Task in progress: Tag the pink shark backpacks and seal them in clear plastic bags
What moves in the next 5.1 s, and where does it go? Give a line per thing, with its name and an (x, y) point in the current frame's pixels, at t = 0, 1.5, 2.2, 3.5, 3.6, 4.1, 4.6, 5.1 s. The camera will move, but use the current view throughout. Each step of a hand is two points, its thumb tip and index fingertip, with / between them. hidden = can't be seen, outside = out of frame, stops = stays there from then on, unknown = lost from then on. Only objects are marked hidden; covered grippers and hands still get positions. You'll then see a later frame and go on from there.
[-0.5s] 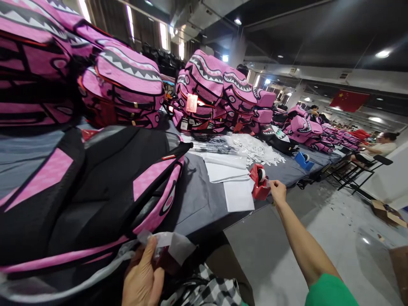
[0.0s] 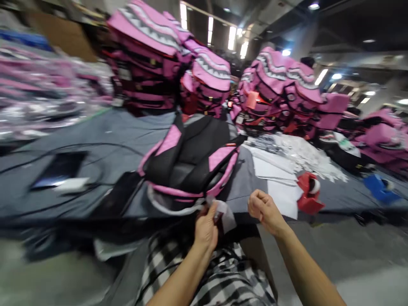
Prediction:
pink and black shark backpack: (193, 160) (193, 160) (193, 160) (213, 180) (208, 179) (209, 173) (210, 173) (218, 176)
dark red hang tag: hidden (215, 225) (203, 222) hidden hidden hidden hidden hidden
right hand: (252, 195)/(253, 202) (214, 200)/(210, 200) (216, 200)/(212, 197) unknown

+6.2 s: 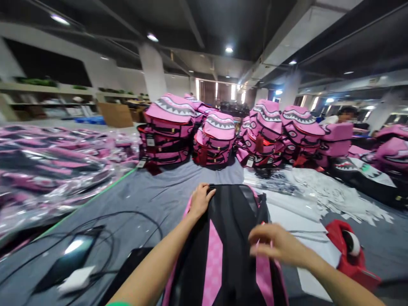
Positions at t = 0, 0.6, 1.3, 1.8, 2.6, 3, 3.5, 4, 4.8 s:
pink and black shark backpack: (228, 247) (227, 240) (230, 245) (225, 252) (221, 246) (226, 262) (230, 287) (228, 264) (224, 245)
left hand: (214, 189)/(213, 190) (252, 203)/(257, 197) (273, 214)/(279, 200) (263, 262)/(266, 262) (208, 189)/(199, 187) (210, 204)/(211, 196) (211, 218)/(212, 209) (213, 193)/(211, 196) (232, 211)/(228, 199)
right hand: (252, 247)/(251, 241) (252, 202)/(253, 201) (270, 213)/(278, 210) (242, 187)/(247, 181) (230, 197)/(232, 185) (235, 206)/(237, 196) (234, 209)/(235, 203) (230, 200)/(234, 195) (241, 191)/(240, 186)

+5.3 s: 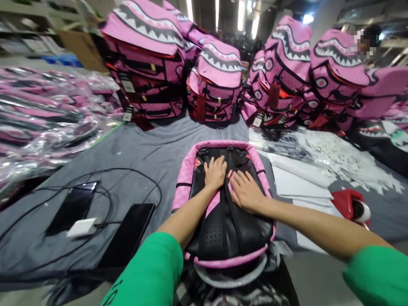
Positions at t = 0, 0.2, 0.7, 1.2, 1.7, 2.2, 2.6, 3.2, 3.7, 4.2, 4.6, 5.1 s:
pink and black shark backpack: (224, 202) (223, 200) (223, 194) (224, 204) (230, 230) (225, 207) (225, 195) (225, 195) (225, 199) (225, 230) stops
clear plastic bag: hidden hidden hidden hidden hidden hidden (283, 145) (284, 147) (279, 123) (229, 185) (226, 186) (247, 197)
left hand: (226, 165)/(225, 158) (228, 177)/(232, 179) (236, 224)/(232, 224) (230, 202)/(235, 188) (235, 241)/(235, 209) (238, 189)/(236, 172) (236, 190)/(236, 172) (238, 190)/(236, 171) (239, 188)/(237, 171) (218, 199)/(224, 198) (209, 214)/(202, 201) (205, 215)/(220, 197)
right hand: (228, 191)/(225, 179) (227, 188)/(227, 176) (232, 181)/(228, 175) (223, 253)/(217, 248) (231, 186)/(228, 177) (249, 154)/(246, 154) (266, 152)/(266, 152) (268, 148)/(267, 150) (291, 94)/(289, 100) (227, 201)/(230, 202) (233, 175)/(238, 181) unknown

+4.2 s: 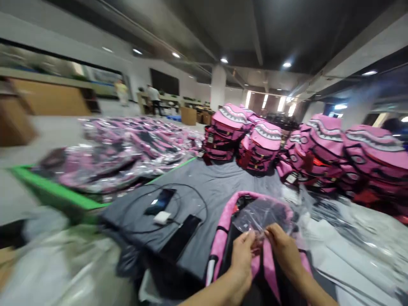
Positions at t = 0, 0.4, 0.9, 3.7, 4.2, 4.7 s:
clear plastic bag: (266, 221) (264, 222) (283, 231) (253, 246) (257, 255) (262, 266)
left hand: (259, 228)/(259, 234) (246, 243)/(243, 228) (251, 234)/(262, 225) (207, 245)/(209, 239) unknown
right hand: (264, 233)/(264, 240) (273, 212)/(274, 221) unknown

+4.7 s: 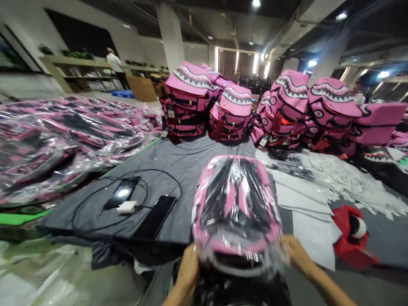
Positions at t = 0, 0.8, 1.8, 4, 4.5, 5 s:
pink and black shark backpack: (235, 207) (235, 179) stops
clear plastic bag: (236, 217) (225, 194) (229, 195) (232, 191) (222, 188) (233, 204)
left hand: (199, 228)/(201, 234) (258, 234)/(255, 237) (275, 246)/(272, 249) (182, 232)/(183, 231) (175, 243)/(167, 261) (152, 240)/(153, 242)
right hand: (274, 224)/(273, 232) (275, 235)/(273, 243) (279, 256)/(271, 249) unknown

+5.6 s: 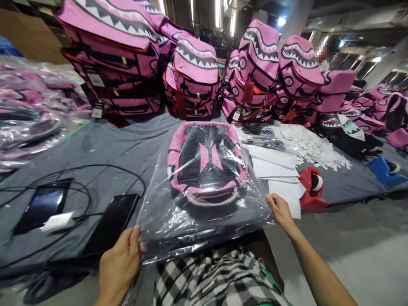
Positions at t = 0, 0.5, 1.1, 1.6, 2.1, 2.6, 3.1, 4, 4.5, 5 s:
clear plastic bag: (205, 187) (205, 185) (210, 182) (209, 179) (210, 179) (211, 176) (210, 174) (206, 170) (206, 174) (207, 173)
left hand: (140, 228)/(143, 232) (139, 226)/(140, 228) (131, 254)/(151, 240) (135, 219)/(147, 220) (220, 203)/(214, 198) (215, 193)/(210, 198) (217, 193)/(212, 197) (221, 195)/(211, 198) (216, 192)/(213, 195) (214, 193)/(212, 195)
right hand: (265, 193)/(270, 204) (266, 199)/(266, 206) (273, 211)/(266, 210) (275, 185)/(270, 190) (275, 184)/(270, 190) (274, 182)/(268, 188) (300, 190)/(299, 191) (323, 203)/(325, 214) (257, 194)/(263, 197) (235, 181)/(237, 177)

